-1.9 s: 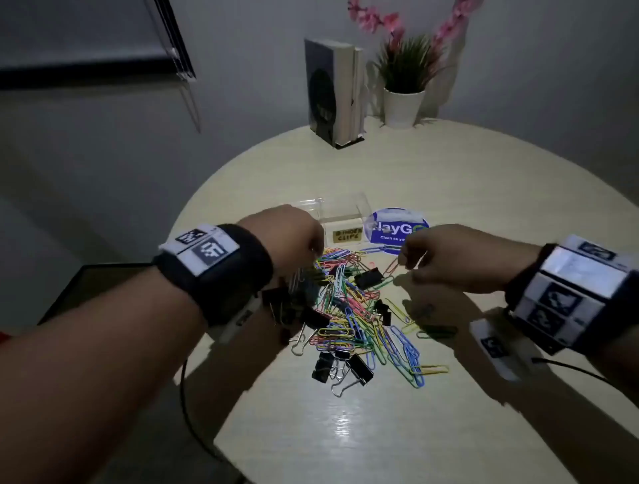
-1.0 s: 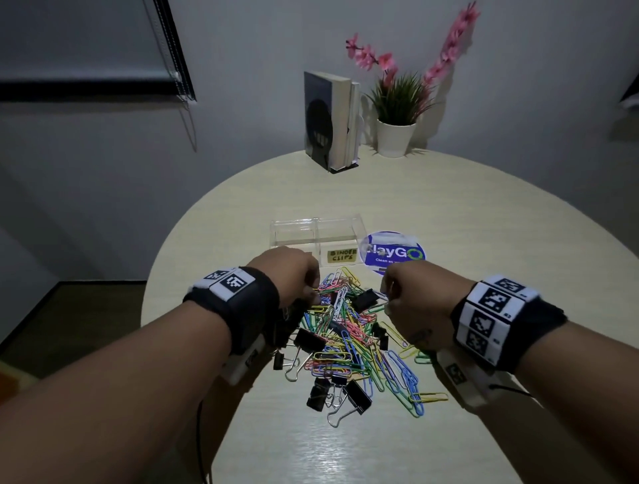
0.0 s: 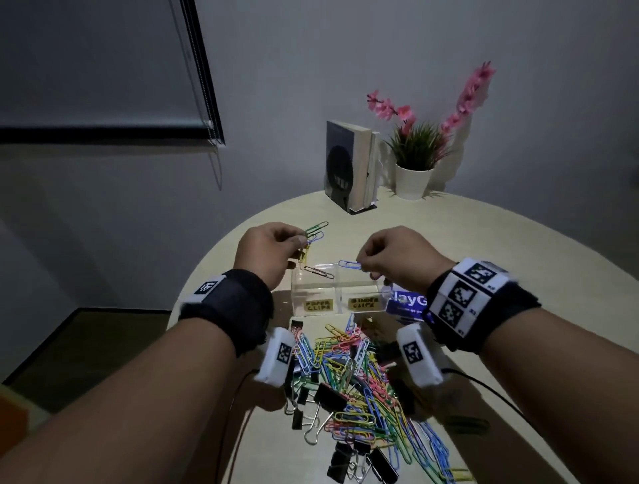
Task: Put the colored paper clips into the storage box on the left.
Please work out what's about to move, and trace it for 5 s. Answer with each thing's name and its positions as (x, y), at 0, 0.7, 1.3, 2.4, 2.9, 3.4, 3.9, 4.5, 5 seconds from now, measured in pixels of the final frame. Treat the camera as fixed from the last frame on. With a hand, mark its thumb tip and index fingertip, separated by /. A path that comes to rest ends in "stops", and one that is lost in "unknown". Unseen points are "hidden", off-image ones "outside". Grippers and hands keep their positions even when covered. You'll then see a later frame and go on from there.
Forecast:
red paper clips: hidden hidden (349, 342) (363, 291) (327, 283) hidden hidden hidden hidden
light blue paper clips: hidden hidden hidden hidden hidden hidden (313, 357) (317, 269) (314, 292)
blue paper clip: hidden hidden hidden hidden hidden hidden (347, 335) (345, 262) hidden
left hand: (303, 239)/(308, 239) (327, 321)/(333, 317) (341, 351)/(334, 337) (326, 304)/(320, 303) (316, 280)/(305, 276) (294, 343)/(318, 344) (297, 344)/(308, 347) (307, 265)/(306, 267) (302, 264)/(303, 262)
right hand: (366, 263)/(362, 268) (403, 316)/(405, 315) (348, 322)/(380, 327) (374, 303)/(378, 301) (328, 271)/(332, 273) (342, 329)/(338, 322) (361, 336)/(357, 334) (356, 270)/(355, 270) (331, 261)/(328, 262)

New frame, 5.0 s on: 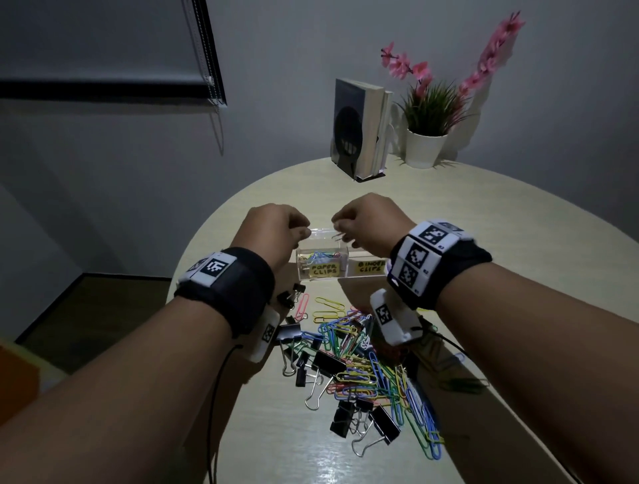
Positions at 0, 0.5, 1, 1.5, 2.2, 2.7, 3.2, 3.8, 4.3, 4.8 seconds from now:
yellow paper clip: hidden hidden (337, 310) (314, 226) hidden hidden hidden hidden hidden hidden
pink paper clip: hidden (362, 309) (364, 309) (337, 240) hidden hidden hidden hidden hidden hidden
red paper clip: hidden hidden hidden (329, 307) (329, 307) (334, 306) (327, 303) (307, 223) hidden hidden
blue and yellow paper clips: hidden hidden hidden hidden hidden (354, 309) (356, 313) (332, 230) hidden hidden
left hand: (308, 227)/(308, 225) (339, 298)/(344, 295) (332, 306)/(333, 300) (317, 236)/(310, 233) (299, 311)/(298, 304) (330, 314)/(322, 308) (323, 308)/(318, 306) (307, 231)/(307, 232) (314, 278)/(316, 279) (315, 311)/(316, 316)
right hand: (338, 225)/(334, 226) (378, 312)/(371, 302) (377, 308)/(381, 307) (347, 239)/(342, 238) (355, 314)/(366, 311) (354, 322)/(358, 311) (368, 315)/(359, 309) (352, 227)/(353, 222) (354, 275)/(358, 274) (358, 317)/(357, 320)

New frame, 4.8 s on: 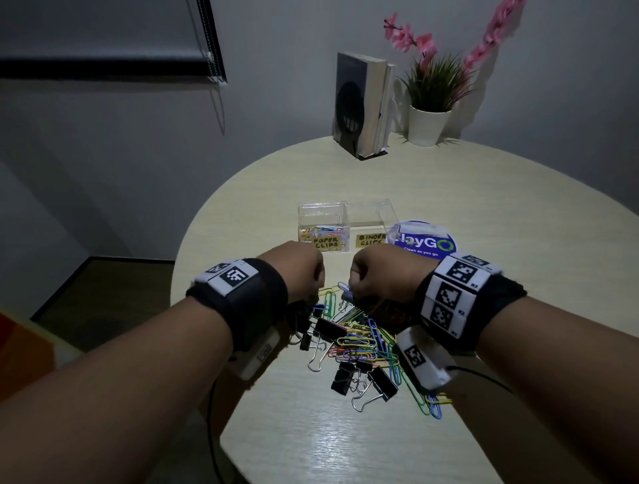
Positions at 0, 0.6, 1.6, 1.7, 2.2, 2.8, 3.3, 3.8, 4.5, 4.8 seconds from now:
yellow paper clip: hidden (332, 288) hidden hidden (303, 227) hidden hidden hidden hidden hidden
light blue paper clip: (345, 289) (408, 267) (403, 277) (404, 277) (363, 221) hidden hidden hidden hidden hidden
left hand: (316, 281)/(318, 286) (324, 284)/(325, 286) (333, 300)/(326, 297) (335, 300)/(326, 300) (308, 213)/(315, 216) (323, 234)/(327, 235) (325, 300)/(323, 300) (331, 292)/(326, 298) (339, 288)/(334, 294) (333, 261)/(335, 259)
right hand: (358, 287)/(357, 290) (416, 270)/(422, 271) (415, 288)/(415, 279) (415, 288)/(415, 279) (370, 229)/(373, 220) (365, 244)/(361, 242) (368, 289)/(368, 278) (390, 314)/(388, 314) (384, 303)/(381, 299) (382, 254)/(384, 263)

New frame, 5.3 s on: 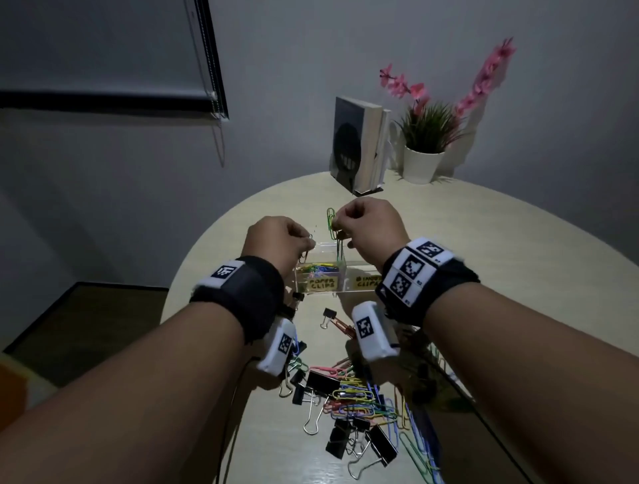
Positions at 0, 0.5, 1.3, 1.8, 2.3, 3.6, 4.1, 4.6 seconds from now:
blue paper clip: hidden hidden (306, 324) (322, 323) (338, 322) hidden hidden hidden
white paper clips: hidden (363, 345) (373, 344) (365, 339) (371, 319) hidden hidden hidden
bunch of blue and yellow paper clips: hidden hidden hidden hidden hidden (371, 337) (370, 327) (376, 353)
left hand: (315, 242)/(311, 242) (306, 294)/(305, 298) (295, 328)/(295, 323) (356, 347)/(344, 347) (329, 326)/(335, 328) (336, 324)/(350, 322) (332, 320)/(338, 322) (349, 345)/(339, 341)
right hand: (338, 221)/(335, 226) (372, 306)/(371, 304) (378, 343)/(382, 345) (369, 345)/(380, 345) (370, 313)/(375, 307) (391, 337)/(385, 328) (387, 323)/(378, 320) (388, 348)/(392, 347)

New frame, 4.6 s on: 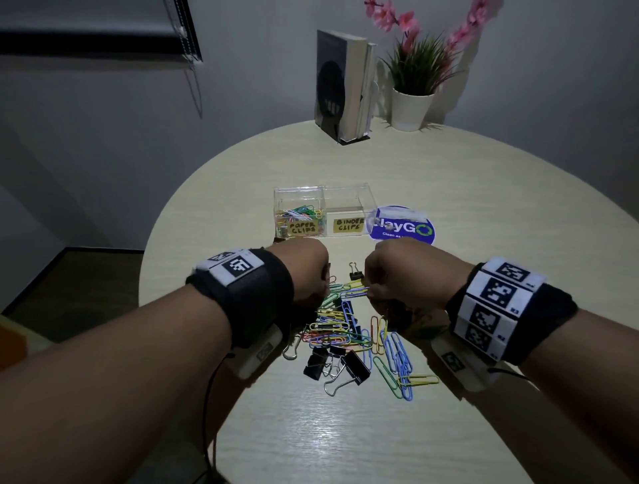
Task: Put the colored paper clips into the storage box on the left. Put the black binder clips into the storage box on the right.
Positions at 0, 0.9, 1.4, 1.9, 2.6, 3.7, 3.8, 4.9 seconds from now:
red paper clip: (330, 280) (280, 178) hidden hidden hidden hidden hidden hidden
bunch of blue and yellow paper clips: (354, 290) (314, 163) hidden hidden hidden hidden hidden hidden
green paper clip: hidden (325, 285) (325, 285) (325, 285) hidden (283, 183) (284, 188) hidden
green and red paper clips: hidden hidden hidden hidden (378, 291) (320, 188) (310, 189) hidden
green and pink paper clips: hidden hidden hidden hidden hidden (289, 302) (289, 302) (291, 287)
left hand: (329, 284)/(319, 281) (294, 179)/(284, 175) (273, 200)/(277, 190) (324, 286)/(314, 281) (329, 303)/(316, 298) (286, 189)/(279, 185) (287, 193)/(282, 191) (278, 283)/(278, 284)
right hand: (366, 284)/(371, 284) (320, 168)/(323, 166) (306, 208)/(307, 201) (373, 281)/(370, 278) (378, 302)/(379, 292) (311, 185)/(321, 174) (304, 185)/(311, 178) (372, 279)/(369, 284)

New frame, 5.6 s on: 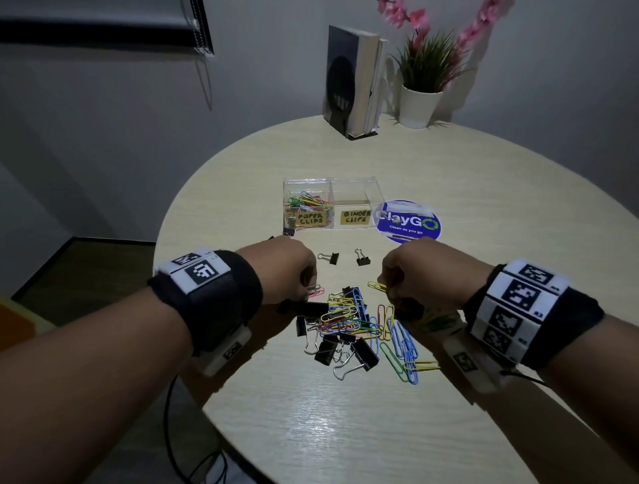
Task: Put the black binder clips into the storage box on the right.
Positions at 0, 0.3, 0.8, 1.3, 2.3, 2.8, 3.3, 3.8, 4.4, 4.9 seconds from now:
green and pink paper clips: (315, 290) (310, 233) hidden hidden hidden hidden hidden hidden hidden hidden
yellow paper clip: (377, 286) (354, 217) (309, 200) hidden hidden hidden hidden hidden hidden hidden
blue and yellow paper clips: hidden hidden hidden hidden hidden hidden (328, 255) (295, 177) hidden hidden
pale blue and pink paper clips: hidden hidden hidden hidden hidden hidden (393, 273) (333, 168) hidden hidden
left hand: (310, 291)/(311, 287) (307, 238)/(302, 240) (300, 180)/(297, 180) (339, 315)/(335, 305) (341, 312)/(347, 309) (337, 310)/(338, 311) (318, 260)/(321, 259) (292, 177)/(293, 183) (334, 238)/(334, 239) (334, 296)/(330, 286)
right hand: (392, 290)/(385, 286) (366, 224)/(363, 224) (332, 184)/(329, 180) (353, 310)/(379, 304) (397, 329)/(399, 323) (397, 325)/(391, 317) (401, 282)/(394, 272) (340, 176)/(341, 161) (388, 257)/(404, 260) (398, 363)/(406, 339)

